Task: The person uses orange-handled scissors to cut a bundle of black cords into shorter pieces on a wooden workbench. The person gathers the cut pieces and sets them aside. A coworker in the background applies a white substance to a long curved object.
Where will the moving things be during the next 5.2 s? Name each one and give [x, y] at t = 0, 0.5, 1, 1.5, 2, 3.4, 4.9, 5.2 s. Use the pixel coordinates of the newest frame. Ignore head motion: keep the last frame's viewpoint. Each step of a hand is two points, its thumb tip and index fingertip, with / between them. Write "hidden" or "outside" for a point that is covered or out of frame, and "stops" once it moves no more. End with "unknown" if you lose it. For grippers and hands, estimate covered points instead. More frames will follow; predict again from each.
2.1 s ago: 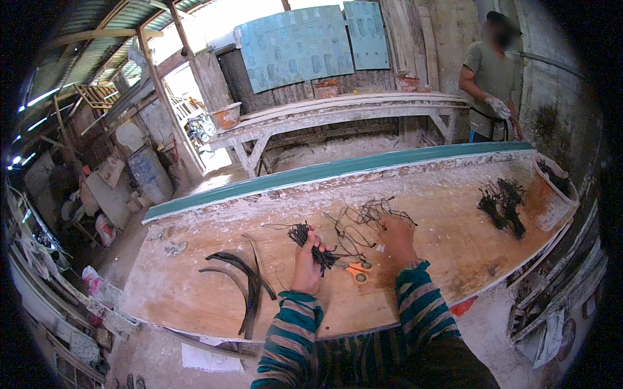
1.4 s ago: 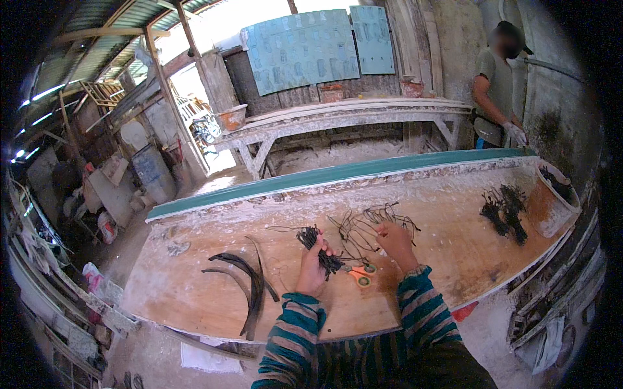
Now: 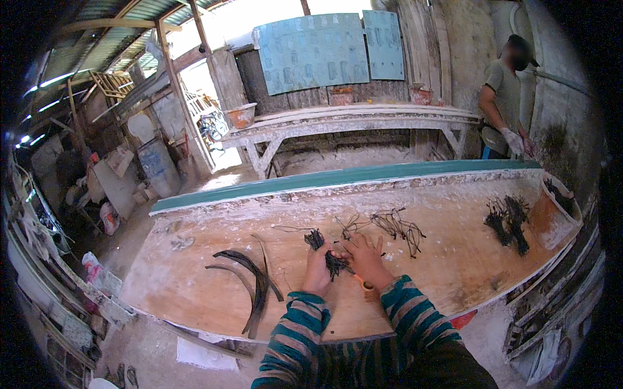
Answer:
left hand: [329, 242]/[328, 240] [323, 238]/[323, 238] [320, 240]/[321, 243] [331, 238]/[344, 237] [324, 238]/[334, 239] [312, 236]/[317, 235] [322, 237]/[322, 236] [323, 238]/[323, 237]
right hand: [348, 258]/[344, 241] [340, 262]/[336, 237] [355, 242]/[357, 237] [342, 248]/[338, 244] [341, 249]/[335, 248] [364, 250]/[351, 238] [351, 260]/[351, 251] [344, 261]/[345, 250]

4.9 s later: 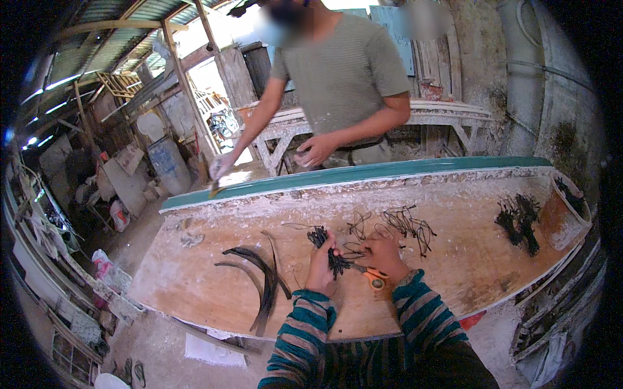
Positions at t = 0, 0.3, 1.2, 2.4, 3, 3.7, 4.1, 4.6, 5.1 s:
bundle of black cords: [328, 250] [330, 250] [330, 251] [346, 248] [331, 247] [334, 247] [334, 247] [335, 251] [330, 247]
left hand: [332, 235]/[333, 234] [334, 236]/[334, 234] [333, 236]/[334, 234] [361, 252]/[353, 243] [330, 233]/[334, 236] [336, 234]/[337, 234] [340, 235]/[341, 230] [345, 239]/[342, 239] [334, 236]/[333, 231]
right hand: [362, 258]/[362, 249] [355, 260]/[355, 248] [362, 255]/[363, 249] [358, 243]/[356, 238] [402, 235]/[402, 229] [375, 232]/[375, 228] [352, 253]/[351, 245] [351, 255]/[350, 245] [351, 255]/[346, 247]

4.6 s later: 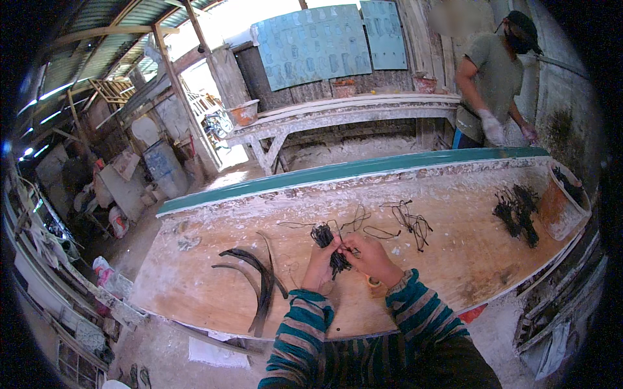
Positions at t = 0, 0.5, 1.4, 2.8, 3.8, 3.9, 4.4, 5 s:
bundle of black cords: [330, 249] [325, 245] [322, 247] [309, 244] [318, 247] [319, 248] [324, 247] [324, 245]
left hand: [339, 237]/[337, 237] [328, 235]/[328, 230] [320, 229]/[327, 228] [307, 231]/[307, 231] [317, 235]/[319, 231] [319, 236]/[320, 234] [326, 236]/[326, 234] [322, 232]/[325, 229]
right hand: [346, 253]/[344, 243] [346, 253]/[340, 245] [353, 237]/[353, 226] [352, 240]/[349, 231] [353, 241]/[353, 233] [353, 243]/[352, 235] [352, 242]/[348, 234] [349, 247]/[343, 240]

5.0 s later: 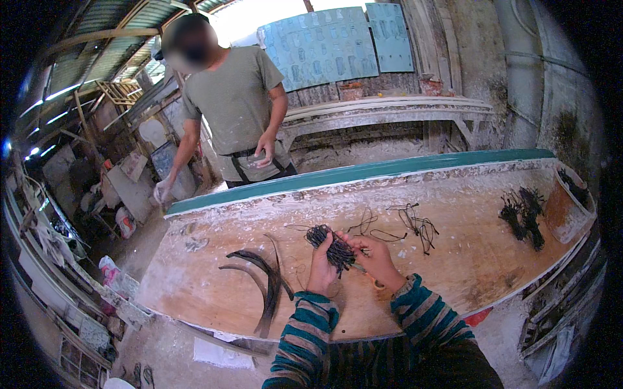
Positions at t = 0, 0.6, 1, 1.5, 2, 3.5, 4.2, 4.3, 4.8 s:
left hand: [329, 234]/[332, 231] [336, 237]/[334, 227] [324, 234]/[327, 232] [327, 234]/[329, 238] [341, 237]/[347, 235] [328, 234]/[330, 228] [329, 234]/[333, 232] stops
right hand: [356, 250]/[350, 243] [353, 255]/[348, 246] [369, 241]/[368, 236] [403, 242]/[403, 236] [360, 241]/[359, 237] [408, 228]/[408, 222] [367, 239]/[366, 232] [363, 241]/[362, 233] [356, 246]/[353, 247]

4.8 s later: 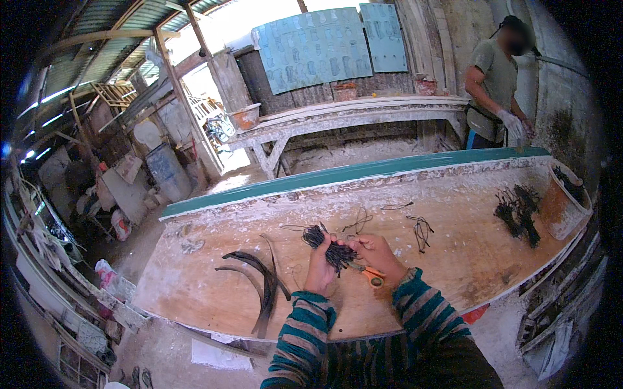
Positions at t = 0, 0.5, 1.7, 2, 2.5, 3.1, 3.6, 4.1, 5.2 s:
bundle of black cords: [328, 247] [324, 245] [341, 252] [342, 253] [322, 249] [331, 251] [345, 253] [347, 254] [334, 250]
left hand: [326, 236]/[329, 236] [320, 233]/[326, 238] [346, 245]/[349, 242] [348, 248]/[349, 243] [320, 233]/[324, 232] [334, 238]/[337, 236] [350, 244]/[351, 242] [355, 247]/[356, 242] [337, 238]/[340, 238]
right hand: [352, 246]/[348, 247] [390, 220]/[387, 215] [350, 244]/[343, 231] [354, 240]/[346, 234] [417, 231]/[421, 222] [382, 226]/[382, 224] [351, 244]/[351, 242] [357, 242]/[355, 238] [348, 253]/[344, 238]

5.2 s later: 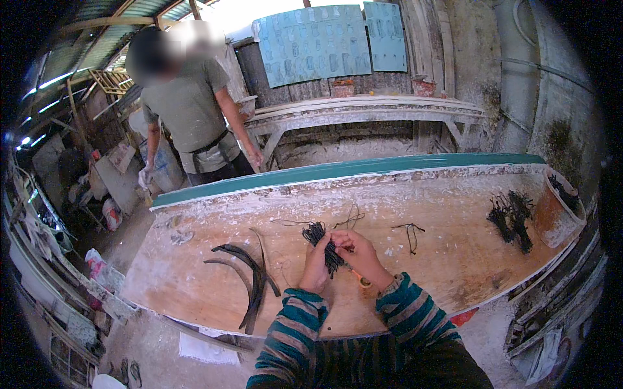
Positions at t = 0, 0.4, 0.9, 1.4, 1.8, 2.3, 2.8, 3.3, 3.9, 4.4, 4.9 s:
bundle of black cords: [324, 247] [323, 245] [322, 246] [326, 248] [333, 249] [339, 253] [322, 247] [322, 247] [325, 249] [327, 249] [340, 255]
short black cord piece: hidden hidden hidden hidden [408, 242] [408, 242] [408, 242] [386, 251] [370, 251] [364, 248] hidden
left hand: [328, 235]/[331, 234] [323, 232]/[325, 242] [324, 232]/[326, 234] [331, 235]/[334, 235] [342, 238]/[343, 238] [351, 248]/[350, 241] [328, 237]/[328, 232] [326, 236]/[327, 231] [329, 239]/[330, 236] [332, 239]/[334, 236] [351, 246]/[351, 242]
right hand: [338, 250]/[335, 234] [346, 243]/[343, 230] [410, 229]/[406, 222] [385, 230]/[388, 226] [354, 238]/[354, 235] [351, 237]/[349, 235] [381, 241]/[376, 232] [387, 243]/[390, 238] [384, 252]/[385, 247] [380, 248]/[381, 244] [351, 238]/[354, 238]

